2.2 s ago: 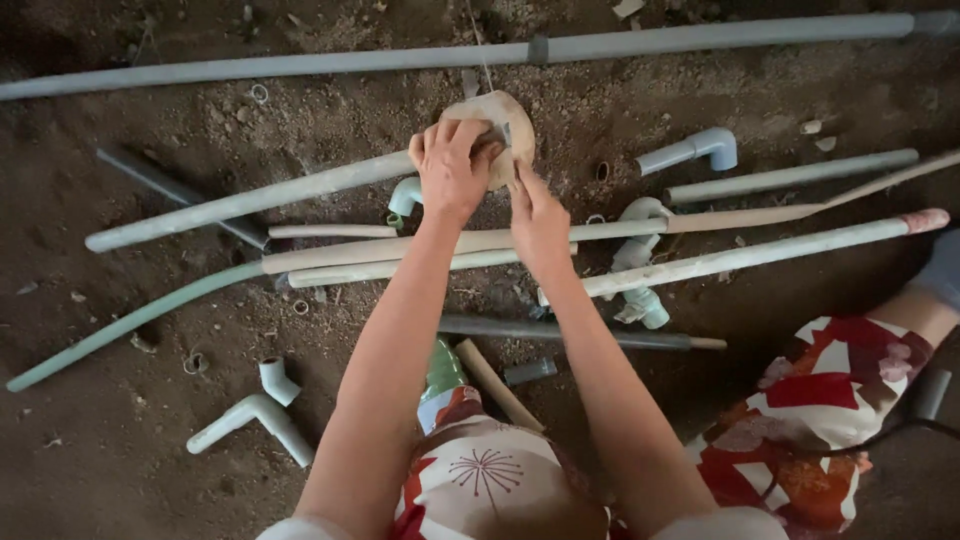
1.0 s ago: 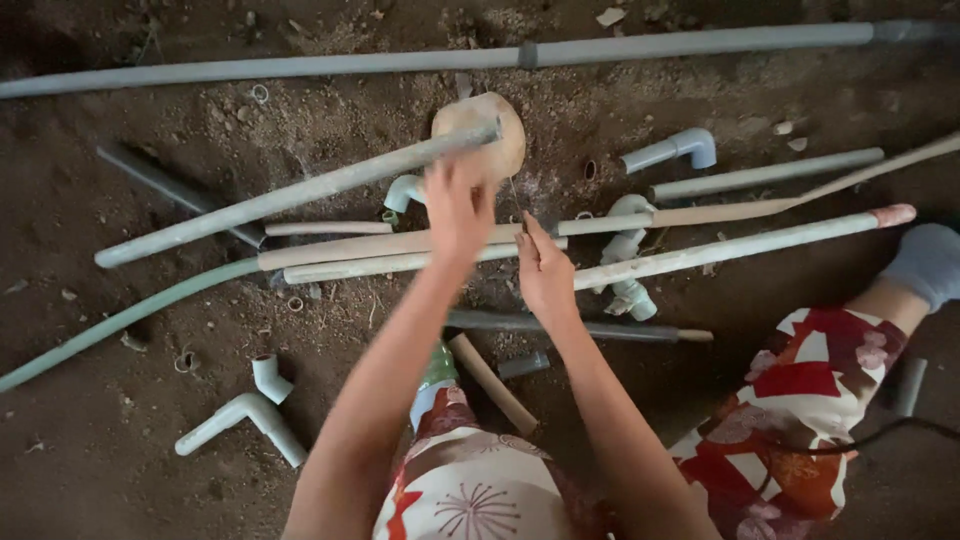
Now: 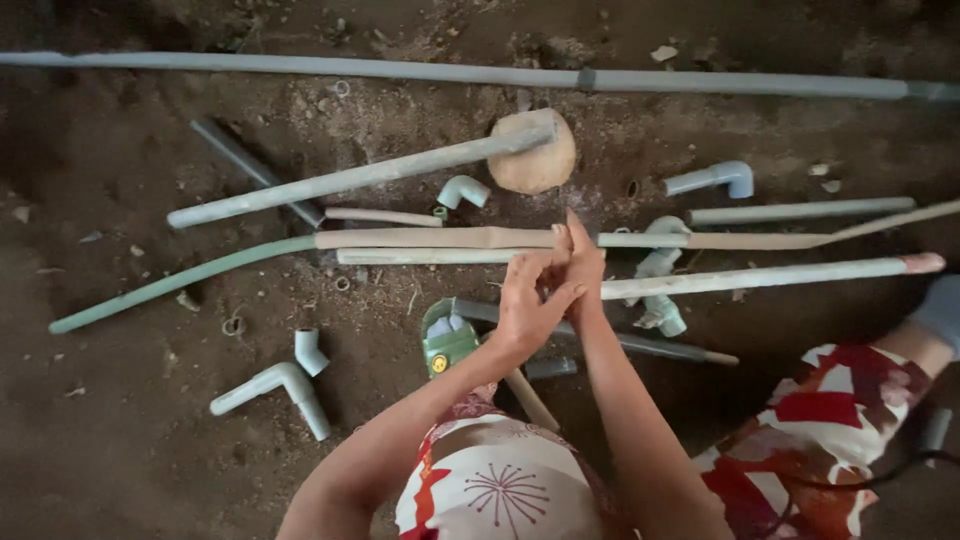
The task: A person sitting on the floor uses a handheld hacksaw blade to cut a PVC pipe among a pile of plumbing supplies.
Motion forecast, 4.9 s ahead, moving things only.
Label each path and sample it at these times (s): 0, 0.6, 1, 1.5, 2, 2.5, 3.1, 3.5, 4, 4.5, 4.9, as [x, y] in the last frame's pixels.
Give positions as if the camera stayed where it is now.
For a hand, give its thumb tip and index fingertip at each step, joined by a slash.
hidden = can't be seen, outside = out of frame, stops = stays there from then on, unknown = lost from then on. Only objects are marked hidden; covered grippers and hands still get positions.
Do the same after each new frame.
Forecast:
light gray PVC pipe: [363, 175] [363, 175] [363, 175] [359, 154] [373, 130] [389, 139] [393, 139] [398, 142] stops
hacksaw blade: [562, 172] [566, 150] [565, 161] [576, 170] [588, 162] [596, 167] [594, 185] [612, 172] [598, 188] [597, 167] [597, 155]
left hand: [580, 283]/[566, 262] [581, 285]/[569, 263] [500, 199]/[490, 184] [440, 170]/[446, 135] [450, 149]/[450, 121] [576, 154]/[567, 124] [576, 155]/[564, 132] [573, 153]/[565, 130] [578, 152]/[566, 132] [584, 149]/[573, 126] [582, 151]/[566, 132]
right hand: [553, 230]/[566, 209] [563, 222]/[579, 214] [576, 236]/[582, 225] [579, 243]/[586, 235] [586, 250]/[593, 231] [605, 249]/[608, 235] [607, 262]/[607, 245] [620, 261]/[616, 238] [609, 264]/[609, 249] [611, 250]/[608, 233] [605, 234]/[605, 216]

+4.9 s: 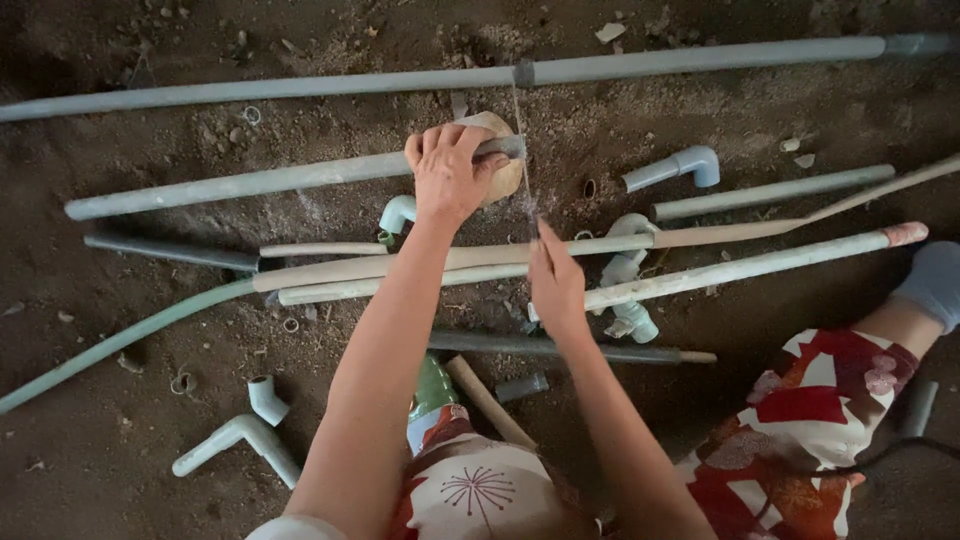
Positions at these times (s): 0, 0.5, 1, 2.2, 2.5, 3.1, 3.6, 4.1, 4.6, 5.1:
light gray PVC pipe: [294, 177] [302, 180] [294, 178] [289, 177] [290, 175] [285, 176] [282, 183] [301, 190] [291, 192] [288, 196]
hacksaw blade: [523, 159] [518, 116] [555, 218] [523, 146] [528, 174] [520, 121] [529, 200] [534, 151] [526, 188] [511, 129]
right hand: [542, 245]/[543, 222] [532, 200]/[537, 183] [573, 317]/[572, 294] [529, 233]/[535, 212] [541, 264]/[544, 238] [527, 206]/[533, 185] [542, 294]/[549, 269] [544, 242]/[550, 218] [546, 270]/[550, 247] [526, 208]/[530, 189]

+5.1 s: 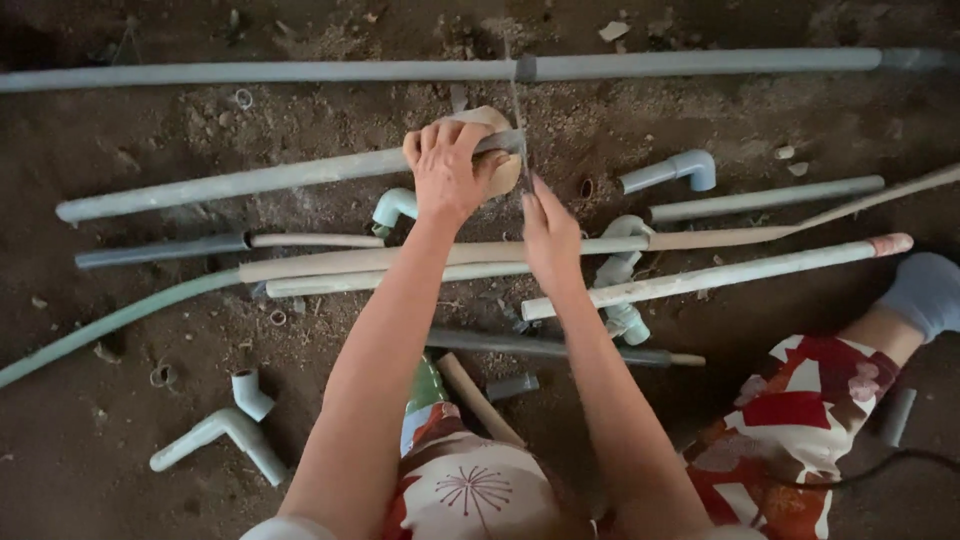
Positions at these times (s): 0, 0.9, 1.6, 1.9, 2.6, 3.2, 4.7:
hacksaw blade: [518, 117] [529, 183] [533, 188] [520, 103] [522, 102] [536, 209] [525, 113]
right hand: [529, 198]/[533, 180] [537, 273]/[544, 248] [545, 280]/[550, 253] [530, 193]/[535, 168] [529, 197]/[537, 173] [557, 298]/[561, 276] [535, 201]/[542, 182]

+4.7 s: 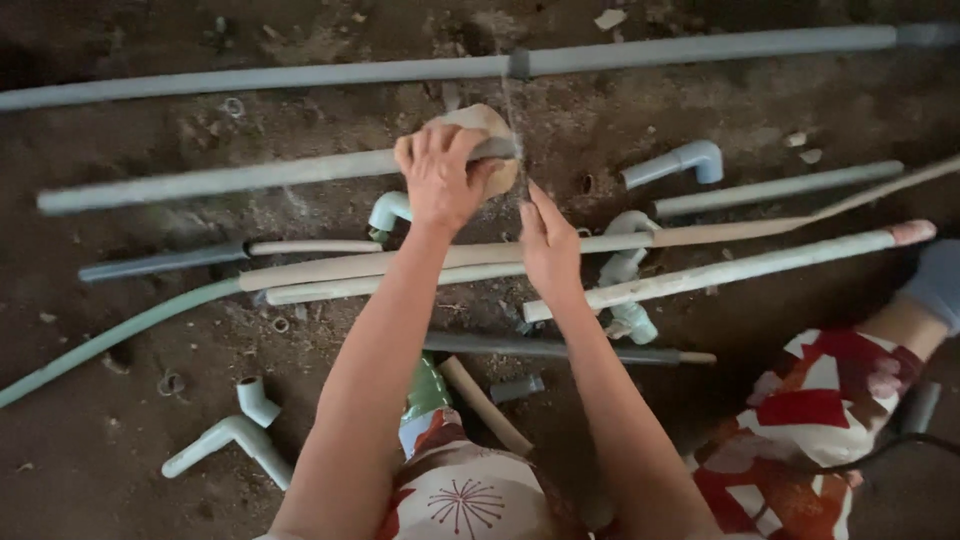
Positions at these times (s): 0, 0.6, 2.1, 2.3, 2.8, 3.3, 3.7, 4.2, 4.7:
light gray PVC pipe: [278, 174] [278, 177] [274, 177] [272, 175] [279, 186] [299, 190] [355, 234] [333, 256] [333, 256]
hacksaw blade: [511, 120] [520, 158] [512, 112] [517, 128] [502, 101] [533, 228] [550, 285] [520, 285] [538, 286]
left hand: [501, 165]/[484, 135] [503, 156]/[481, 136] [499, 158]/[478, 139] [492, 153]/[481, 137] [495, 153]/[474, 135] [484, 168]/[486, 141] [498, 213]/[498, 173] [487, 226]/[481, 191] [498, 223]/[497, 190]
right hand: [525, 207]/[531, 187] [531, 245]/[536, 223] [521, 195]/[528, 173] [525, 229]/[529, 200] [513, 188]/[519, 164] [557, 318]/[560, 297] [569, 400]/[573, 356] [550, 400]/[553, 364] [565, 405]/[566, 365]

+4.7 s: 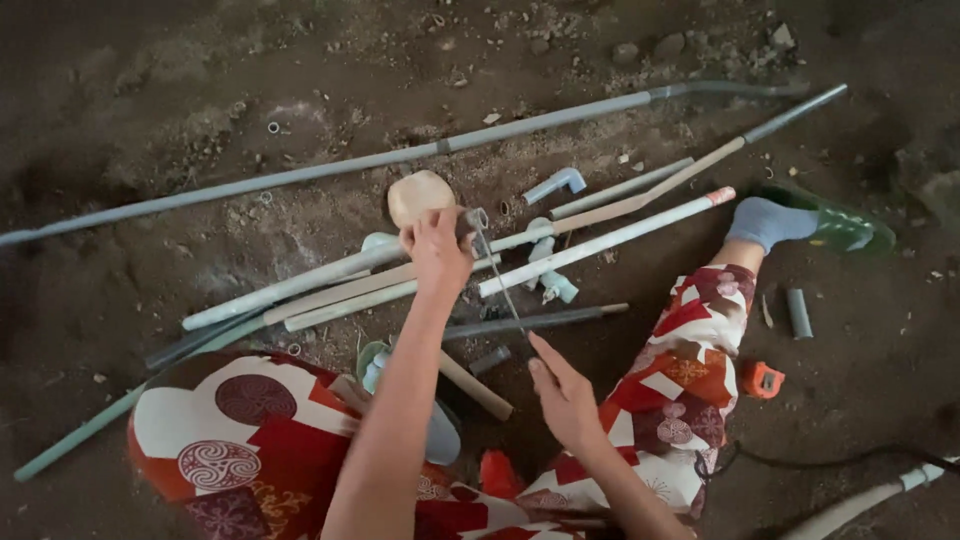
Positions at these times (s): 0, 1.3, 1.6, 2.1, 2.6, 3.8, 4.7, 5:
light gray PVC pipe: [333, 272] [356, 222] [357, 224] [359, 227] [347, 228] [360, 174] [359, 161] [347, 157]
hacksaw blade: [499, 276] [569, 237] [545, 229] [545, 230] [536, 229] [550, 181] [504, 156] [494, 156]
left hand: [464, 239]/[461, 211] [515, 215]/[519, 182] [527, 218]/[524, 187] [523, 218]/[522, 188] [515, 214]/[515, 186] [486, 162]/[480, 127] [493, 154]/[486, 136] [482, 149]/[478, 131]
right hand: [534, 369]/[530, 340] [582, 353]/[587, 318] [564, 335]/[567, 307] [565, 329]/[568, 301] [555, 328]/[559, 300] [562, 251]/[559, 225] [527, 210]/[524, 202] [517, 208]/[514, 199]

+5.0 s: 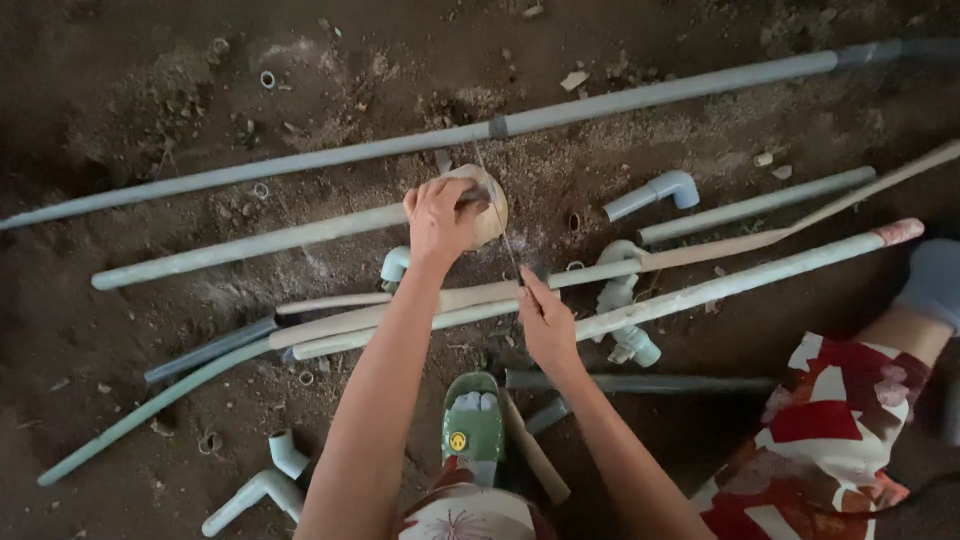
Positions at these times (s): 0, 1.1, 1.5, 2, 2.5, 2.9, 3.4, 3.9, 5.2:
light gray PVC pipe: [293, 237] [291, 246] [267, 213] [286, 253] [291, 255] [289, 259] stops
hacksaw blade: [498, 214] [485, 179] [490, 172] [482, 170] [505, 232] [496, 209] [478, 168] [508, 259] [487, 193]
left hand: [481, 205]/[475, 182] [485, 215]/[475, 195] [459, 227]/[460, 190] [399, 212]/[397, 221] [402, 215]/[406, 218] [402, 214]/[405, 220] [402, 216]/[405, 216] [408, 214]/[406, 227] [411, 219]/[407, 225]
right hand: [526, 293]/[524, 271] [517, 269]/[518, 250] [500, 257]/[505, 239] [503, 253]/[507, 232] [524, 302]/[526, 280] [517, 288]/[520, 267] [504, 252]/[507, 232] [528, 339]/[532, 313] [508, 280]/[515, 256]

